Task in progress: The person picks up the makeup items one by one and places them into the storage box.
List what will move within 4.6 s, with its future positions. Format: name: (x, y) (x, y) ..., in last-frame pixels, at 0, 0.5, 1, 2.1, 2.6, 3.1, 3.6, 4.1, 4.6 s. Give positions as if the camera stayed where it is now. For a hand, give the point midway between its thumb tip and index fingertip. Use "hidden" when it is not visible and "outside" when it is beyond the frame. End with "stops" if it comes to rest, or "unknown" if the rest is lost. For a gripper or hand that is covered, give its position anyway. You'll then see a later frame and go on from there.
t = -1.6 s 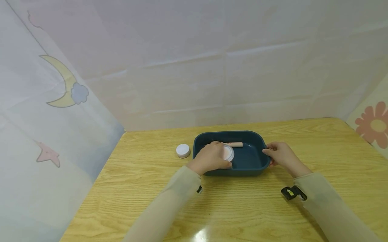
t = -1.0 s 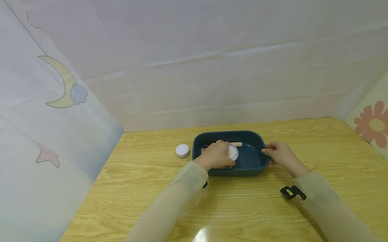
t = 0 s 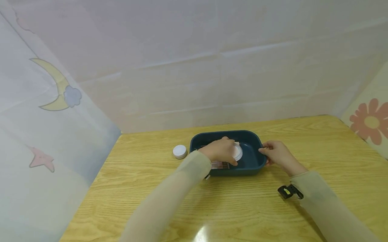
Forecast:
round pink powder compact: (235, 153) (236, 152) (238, 154) (241, 159) (242, 161) stops
left hand: (241, 154) (242, 154) (244, 155) (247, 159) (248, 161) (249, 160) (246, 160) (239, 150) (225, 144)

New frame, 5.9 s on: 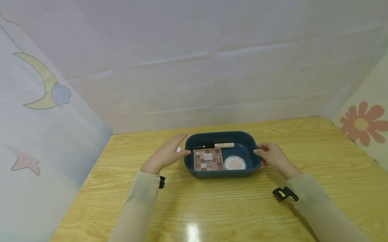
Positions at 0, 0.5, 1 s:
left hand: (193, 142) (185, 142) unknown

